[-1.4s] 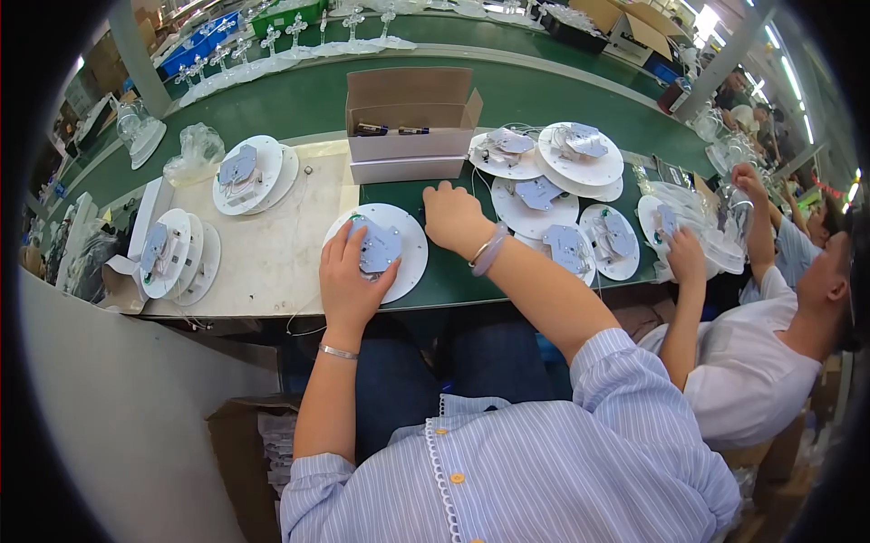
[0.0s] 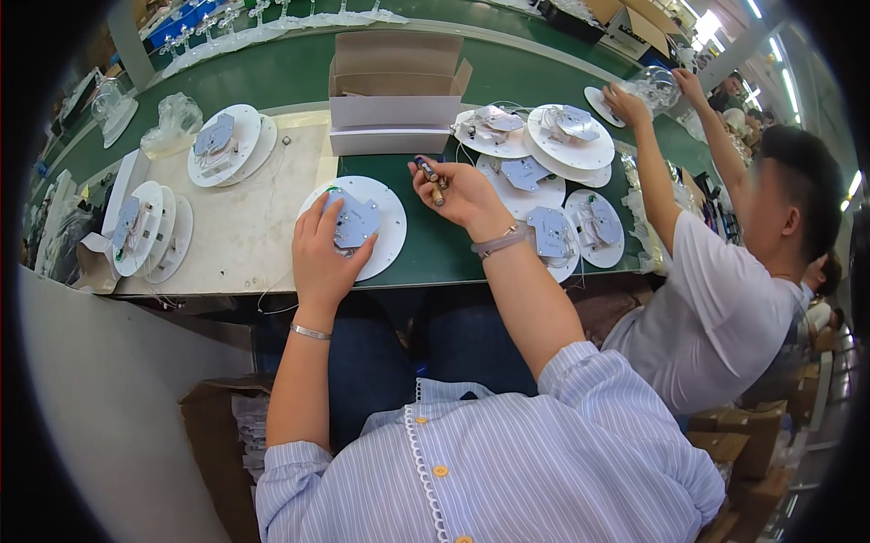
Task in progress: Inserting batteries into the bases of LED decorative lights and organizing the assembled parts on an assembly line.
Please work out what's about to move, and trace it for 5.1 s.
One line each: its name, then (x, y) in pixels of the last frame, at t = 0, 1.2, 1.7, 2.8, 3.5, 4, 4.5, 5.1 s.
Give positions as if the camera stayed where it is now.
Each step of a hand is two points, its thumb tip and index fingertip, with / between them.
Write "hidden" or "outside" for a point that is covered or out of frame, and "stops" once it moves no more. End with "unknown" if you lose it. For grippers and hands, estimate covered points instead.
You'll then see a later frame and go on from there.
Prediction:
white round lamp base: hidden (381, 196) (402, 208) (402, 229) stops
blue and gold battery: (428, 171) (437, 215) (430, 216) (405, 242) (405, 237) stops
blue and gold battery: (436, 191) (475, 210) (472, 214) (445, 250) (459, 226) (441, 221) (430, 228) (416, 238)
blue and gold battery: (439, 198) (479, 262) hidden hidden hidden hidden hidden hidden
right hand: (430, 165)/(419, 159) (454, 210)/(448, 199) (440, 218)/(445, 209) (425, 252)/(428, 241) (430, 237)/(447, 232) (425, 242)/(443, 227) (439, 204)/(448, 221) (412, 252)/(414, 234)

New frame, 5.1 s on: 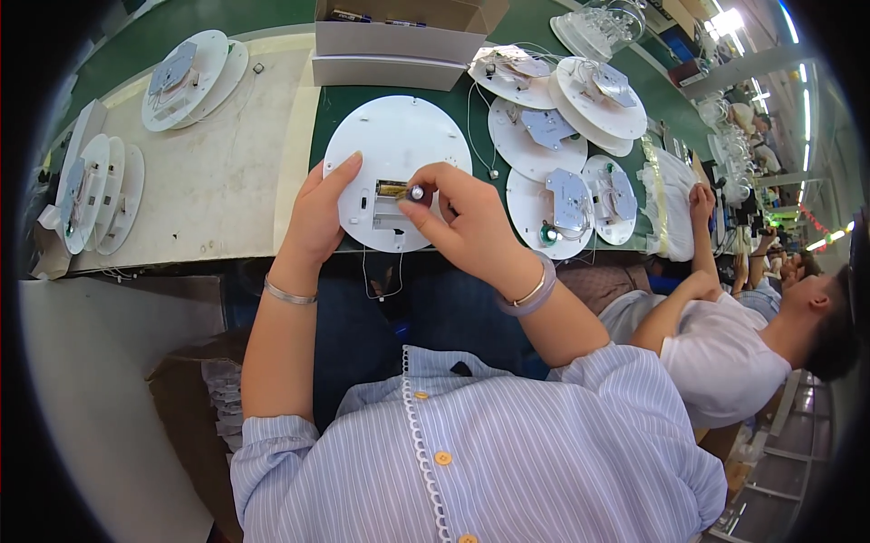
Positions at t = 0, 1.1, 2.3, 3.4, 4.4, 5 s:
white round lamp base: (397, 172) (402, 173) (394, 171) (392, 151) stops
blue and gold battery: (393, 189) (403, 191) (393, 188) (400, 167) stops
blue and gold battery: (416, 193) (403, 208) (395, 204) (400, 183) stops
blue and gold battery: hidden hidden hidden (445, 178) (457, 214) (404, 199)
left hand: (354, 154)/(370, 145) (388, 201)/(381, 159) (377, 198)/(358, 149) (378, 169)/(366, 150) (376, 169)/(369, 153) (377, 172)/(371, 156)
right hand: (411, 210)/(414, 187) (451, 206)/(476, 180) (440, 203)/(454, 180) (430, 187)/(444, 169) (474, 218)/(469, 203) (418, 211)/(421, 191)

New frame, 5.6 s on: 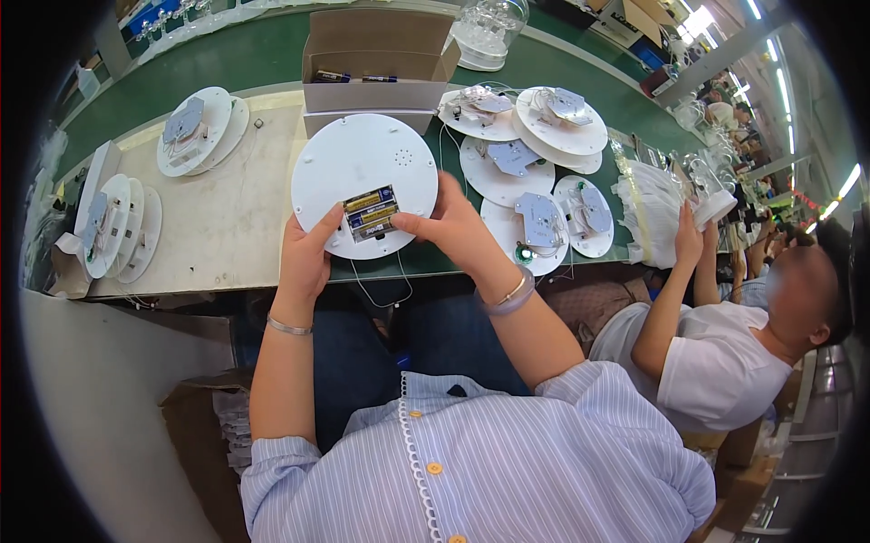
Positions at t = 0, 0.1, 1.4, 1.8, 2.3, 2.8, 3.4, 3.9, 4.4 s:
white round lamp base: (364, 186) (361, 186) (349, 177) (355, 187) (353, 191) (357, 192) (358, 192) (361, 193) hidden
white round lamp base: (561, 119) (561, 119) (561, 119) (561, 119) (529, 92) (525, 87) (537, 78) (568, 110) (559, 75)
white round lamp base: (560, 152) (560, 152) (560, 152) (560, 152) (530, 116) (526, 111) (532, 104) (560, 138) (545, 101)
right hand: (399, 213)/(419, 182) (394, 215)/(406, 190) (383, 219)/(390, 191) (547, 122)/(567, 114) (563, 99)/(564, 113) (548, 89)/(548, 106) (561, 83)/(554, 90) (596, 114)/(588, 119) (583, 86)/(574, 89)

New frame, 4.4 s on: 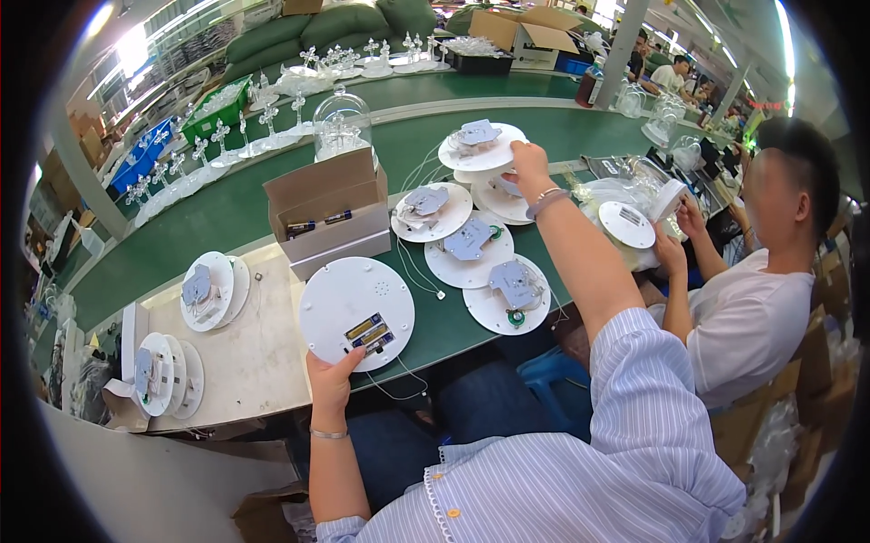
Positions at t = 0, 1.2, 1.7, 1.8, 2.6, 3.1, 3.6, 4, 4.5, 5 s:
white round lamp base: hidden (362, 314) (359, 316) (359, 316) (358, 315) (357, 315) (356, 315) (352, 318) (373, 312) (465, 337)
white round lamp base: (483, 145) (468, 133) (495, 204) (496, 206) (500, 238) (560, 282) (576, 245) (561, 252) (572, 250) (572, 250)
white round lamp base: (485, 171) (463, 149) (490, 215) (490, 215) (492, 198) (498, 204) stops
right hand: (511, 142)/(505, 147) (509, 133)/(502, 133) (530, 203)/(523, 199) (531, 204)/(524, 202) (539, 219)/(523, 221) (573, 234)/(562, 235) (568, 216)/(575, 213) (550, 227)/(556, 217) (527, 232)/(524, 228) (515, 302)/(487, 311)

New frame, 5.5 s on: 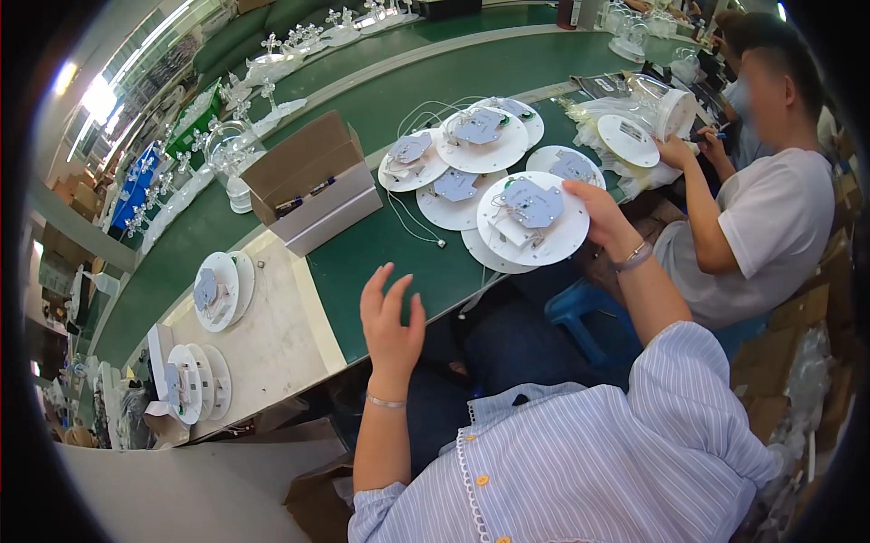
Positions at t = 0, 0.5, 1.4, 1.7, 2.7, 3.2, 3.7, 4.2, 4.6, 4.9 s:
white round lamp base: (216, 291) (216, 291) (216, 291) (216, 291) (216, 291) (216, 291) (218, 290) (202, 309) (292, 298) (363, 293)
left hand: (415, 300)/(409, 280) (399, 300)/(399, 294) (368, 297)/(363, 283) (346, 297)/(337, 282) (324, 314)/(302, 297) (255, 336)/(256, 332) (221, 322)/(229, 322) (209, 370)/(217, 371) (274, 359)/(285, 374) (320, 336)/(317, 333)
right hand: (564, 183)/(548, 185) (550, 179)/(553, 170) (431, 267)/(422, 250) (390, 303)/(387, 291) (406, 294)/(402, 289) (411, 296)/(409, 293) (410, 298)/(408, 295) (408, 300)/(406, 295) (406, 296)/(406, 292) (415, 262)/(409, 282)

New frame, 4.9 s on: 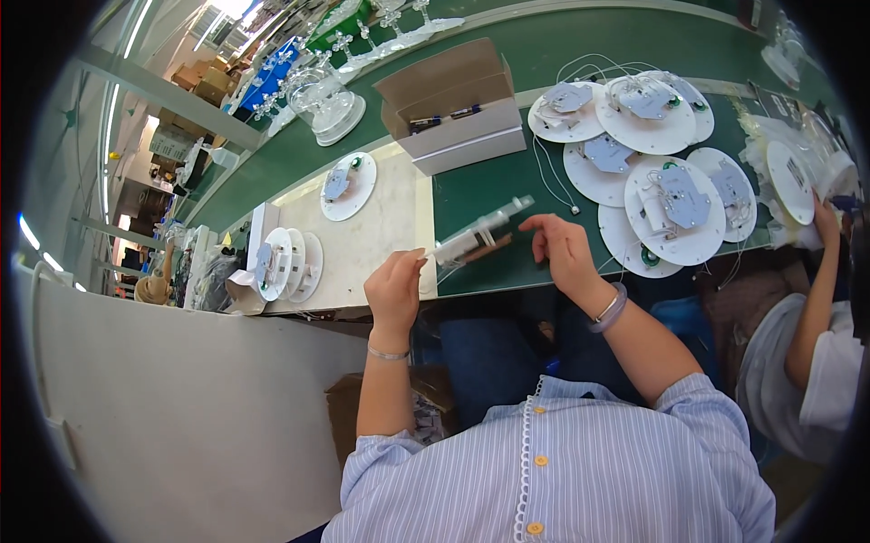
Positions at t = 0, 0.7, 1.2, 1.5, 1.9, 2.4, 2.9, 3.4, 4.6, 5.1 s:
white round lamp base: (478, 233) (488, 220) (495, 226) stops
left hand: (421, 259)/(419, 256) (434, 241)/(438, 228) (413, 169)/(406, 152) (422, 118)/(434, 114) (421, 128)/(429, 126) (420, 127)/(419, 129) (421, 133)/(420, 134) (435, 118)/(432, 122) (427, 123)/(426, 119) (454, 127)/(456, 119)
right hand: (542, 221)/(530, 238) (522, 246)/(542, 258) (531, 242)/(544, 257) (531, 248)/(546, 262) (528, 254)/(542, 268) (526, 257)/(543, 270) unknown

